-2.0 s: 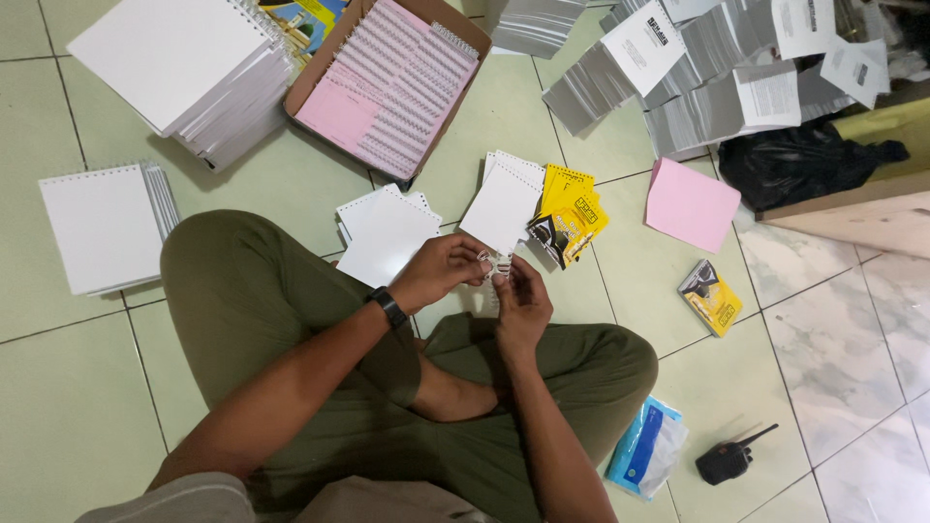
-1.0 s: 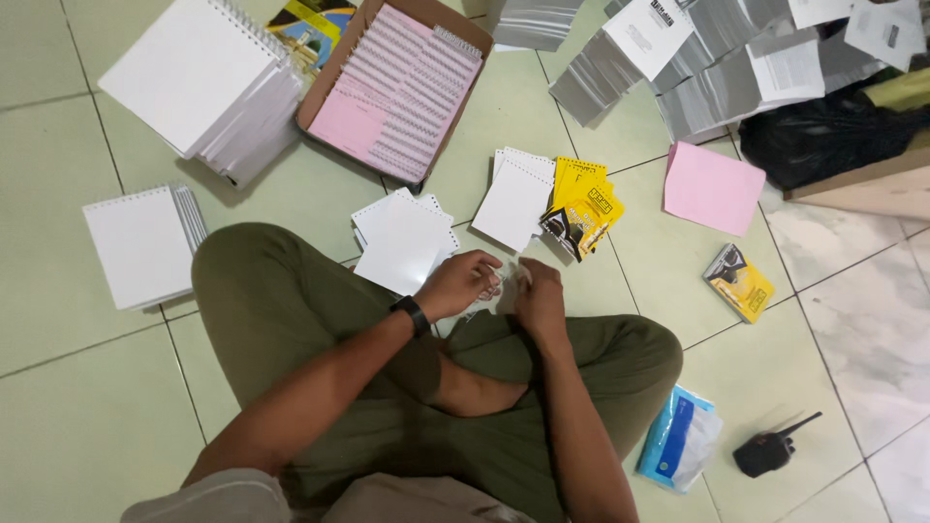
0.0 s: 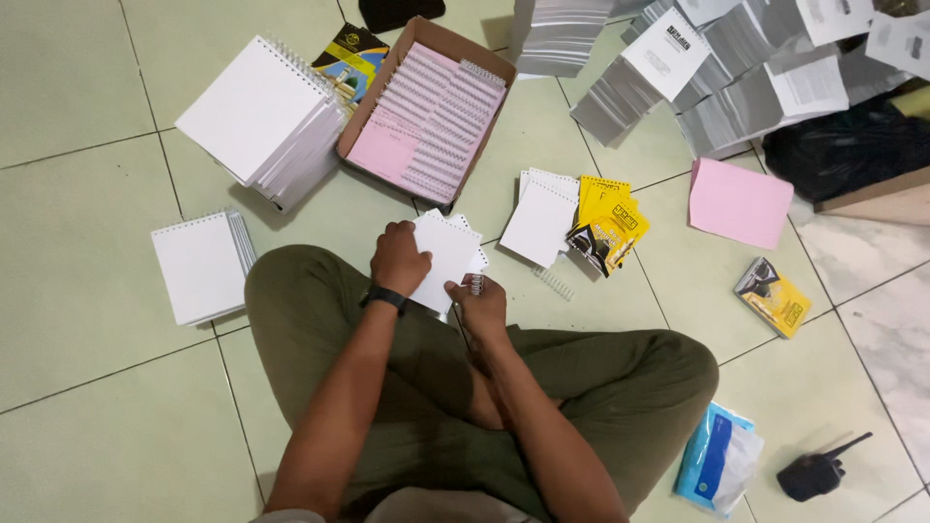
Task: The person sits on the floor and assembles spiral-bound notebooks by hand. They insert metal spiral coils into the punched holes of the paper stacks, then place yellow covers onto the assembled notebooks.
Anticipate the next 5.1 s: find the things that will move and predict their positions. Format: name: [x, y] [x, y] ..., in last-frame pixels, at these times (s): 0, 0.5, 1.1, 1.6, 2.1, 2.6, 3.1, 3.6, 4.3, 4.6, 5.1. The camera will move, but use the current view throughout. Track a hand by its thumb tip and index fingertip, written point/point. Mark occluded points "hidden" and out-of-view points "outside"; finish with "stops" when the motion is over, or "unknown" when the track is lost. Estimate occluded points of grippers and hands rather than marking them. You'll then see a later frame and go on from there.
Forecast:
white wire spiral coil: [475, 283] [482, 256] [461, 269] [463, 265] [537, 273] [590, 270] [594, 257] [625, 272] [567, 265] [558, 264] [559, 273]
blank punched paper stack: [442, 264] [442, 232] [435, 243] [436, 241] [501, 248] [516, 270] [526, 279] [523, 289] [522, 299] [520, 301] [518, 309]
left hand: [427, 252]/[410, 228] [430, 228]/[419, 212] [417, 253]/[412, 230] [417, 250]/[409, 230] [488, 250]/[477, 224] [510, 260]/[504, 242] [517, 268]/[521, 251] [515, 278]/[515, 266] [523, 288]/[519, 273] [524, 289]/[517, 287] [522, 294]/[521, 288]
right hand: [451, 284]/[463, 283] [463, 254]/[475, 235] [460, 265]/[470, 237] [458, 266]/[468, 231] [514, 262]/[520, 253] [581, 274]/[577, 264] [589, 263]/[601, 246] [597, 260]/[633, 247] [557, 263]/[561, 243] [547, 264]/[550, 245] [547, 274]/[555, 259]

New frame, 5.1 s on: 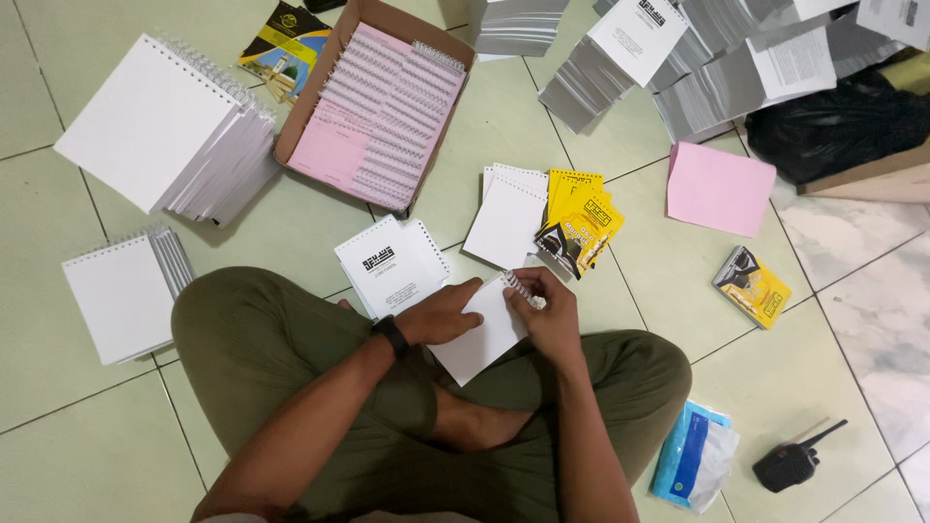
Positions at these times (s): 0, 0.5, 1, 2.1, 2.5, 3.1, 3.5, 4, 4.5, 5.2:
white wire spiral coil: [520, 289] [520, 298] [523, 322] [517, 321] [514, 314] [512, 307] [508, 299] [500, 294] [501, 289] [496, 283]
blank punched paper stack: [478, 328] [481, 337] [473, 345] [470, 345] [467, 344] [467, 341] [465, 338] [461, 332] [460, 329] [455, 323]
left hand: [481, 313]/[481, 304] [481, 327]/[493, 308] [479, 332]/[496, 304] [474, 331]/[494, 303] [470, 329]/[489, 297] [469, 330]/[484, 296] [468, 327]/[483, 289] [464, 320]/[477, 286] [467, 321]/[477, 284] [463, 316]/[470, 282]
right hand: [507, 291]/[515, 274] [503, 309]/[512, 287] [502, 310]/[503, 290] [497, 300]/[506, 304] [493, 295]/[503, 299] [499, 298]/[507, 305] [501, 298]/[508, 303] [505, 294]/[507, 305] [502, 302]/[508, 311] [506, 302]/[509, 309]

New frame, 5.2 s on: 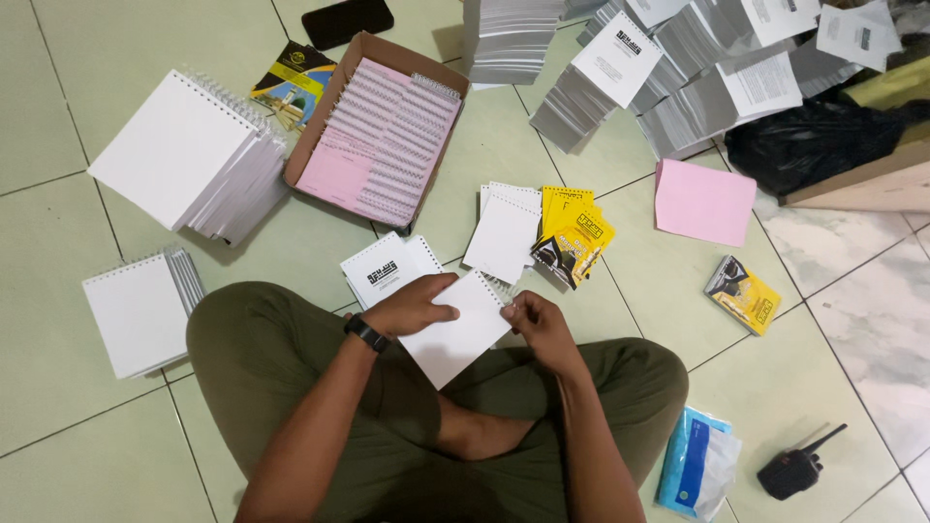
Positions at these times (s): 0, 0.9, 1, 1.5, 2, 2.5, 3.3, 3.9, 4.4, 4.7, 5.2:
white wire spiral coil: [494, 291] [504, 294] [502, 293] [504, 296] [507, 307] [517, 329] [513, 319] [506, 303] stops
blank punched paper stack: [456, 330] [465, 330] [464, 332] [463, 337] [467, 345] [468, 352] [469, 348] [465, 340] stops
left hand: [464, 321]/[470, 290] [467, 316]/[475, 293] [467, 321]/[477, 295] [466, 322]/[480, 298] [466, 331]/[483, 302] [471, 343]/[486, 310] [464, 333]/[477, 301] [467, 327]/[478, 295] [466, 327]/[478, 293] [464, 325]/[478, 294] [469, 331]/[480, 298]
right hand: [504, 308]/[508, 316] [508, 303]/[510, 302] [505, 301]/[506, 301] [505, 303]/[505, 300] [502, 308]/[508, 302] [499, 310]/[503, 294] [502, 314]/[512, 313] [504, 322]/[515, 317] [500, 330]/[519, 325] [506, 325]/[518, 322] [496, 323]/[494, 309]

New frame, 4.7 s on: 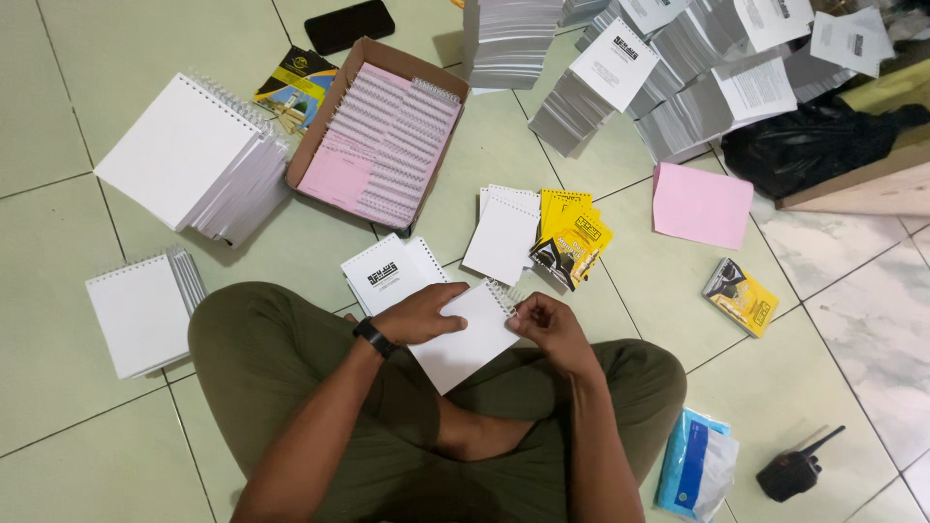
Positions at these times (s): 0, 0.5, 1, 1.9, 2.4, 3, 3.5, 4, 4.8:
white wire spiral coil: [504, 302] [502, 302] [505, 301] [512, 313] [510, 307] [509, 314] [508, 298] [474, 247] [317, 232]
blank punched paper stack: [464, 337] [464, 338] [467, 341] [468, 346] [466, 341] [464, 349] [468, 330] [457, 288] [321, 280]
left hand: [465, 323]/[479, 293] [470, 329]/[480, 297] [466, 327]/[481, 301] [470, 335]/[485, 304] [470, 331]/[481, 298] [460, 335]/[478, 304] [467, 321]/[476, 292] [448, 290]/[446, 256] [292, 295]/[279, 279]
right hand: [507, 323]/[518, 320] [497, 321]/[495, 307] [500, 312]/[501, 311] [501, 303]/[501, 307] [498, 321]/[508, 317] [495, 310]/[496, 311] [501, 313]/[508, 316] [470, 299]/[478, 285] [393, 315]/[402, 275]

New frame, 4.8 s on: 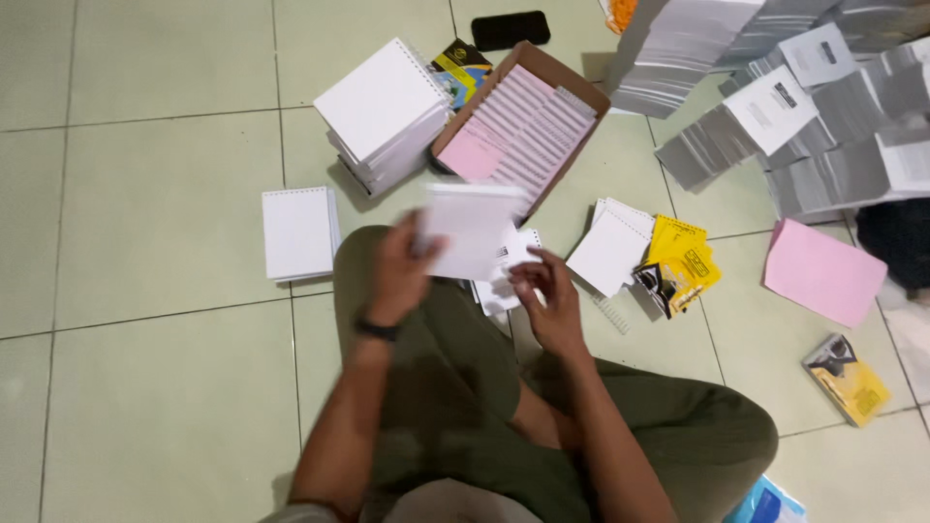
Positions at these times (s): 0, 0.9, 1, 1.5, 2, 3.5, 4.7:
white wire spiral coil: [477, 190] [293, 188] stops
blank punched paper stack: [468, 232] [298, 229] stops
punched paper stack with printed title page: [498, 264] [499, 266] [496, 267] [558, 290] [606, 309] [604, 315] [598, 313]
left hand: [443, 238]/[431, 223] [278, 230]/[239, 215] [296, 223]/[269, 204] [553, 290]/[541, 262] [593, 314]/[592, 280] [581, 308]/[589, 286] [579, 307]/[586, 293]
right hand: [517, 281]/[533, 248] [507, 284]/[537, 268] [504, 286]/[530, 271] [557, 314]/[580, 284] [595, 326]/[609, 305] [615, 324]/[614, 321] [604, 327]/[605, 321]

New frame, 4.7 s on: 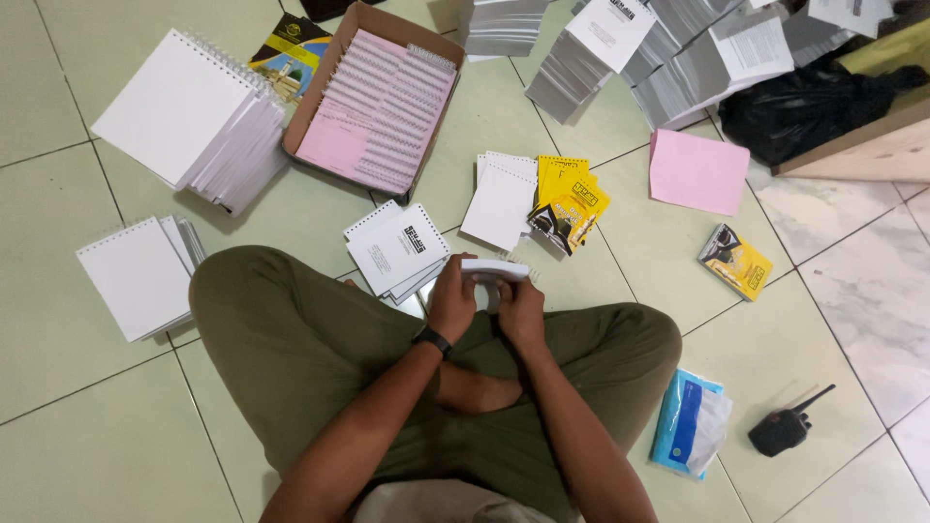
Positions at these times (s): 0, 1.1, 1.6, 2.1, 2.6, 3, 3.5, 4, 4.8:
punched paper stack with printed title page: [494, 273] [490, 273] [488, 272] [475, 244] [475, 234] [468, 238] [445, 213] [428, 205] [443, 226]
yellow notebook front cover: [568, 214] [568, 214] [568, 214] [568, 214] [567, 203] [532, 202] [446, 216] [431, 206] [446, 229]
notebook back cover with white inner side: [497, 208] [497, 208] [497, 208] [497, 208] [497, 208] [497, 208] [497, 208] [499, 194] [518, 175]
left hand: [471, 274]/[473, 258] [480, 262]/[470, 242] [480, 260]/[474, 247] [475, 240]/[464, 218] [473, 227]/[468, 209] [470, 224]/[464, 215] [439, 200]/[431, 179] [422, 187]/[412, 174] [438, 205]/[428, 190]
right hand: [506, 283]/[507, 278] [505, 276]/[527, 246] [501, 277]/[525, 246] [540, 235]/[561, 210] [565, 236]/[561, 219] [546, 252]/[535, 233] [504, 242]/[502, 217] [503, 225]/[495, 215] [543, 207]/[540, 191]

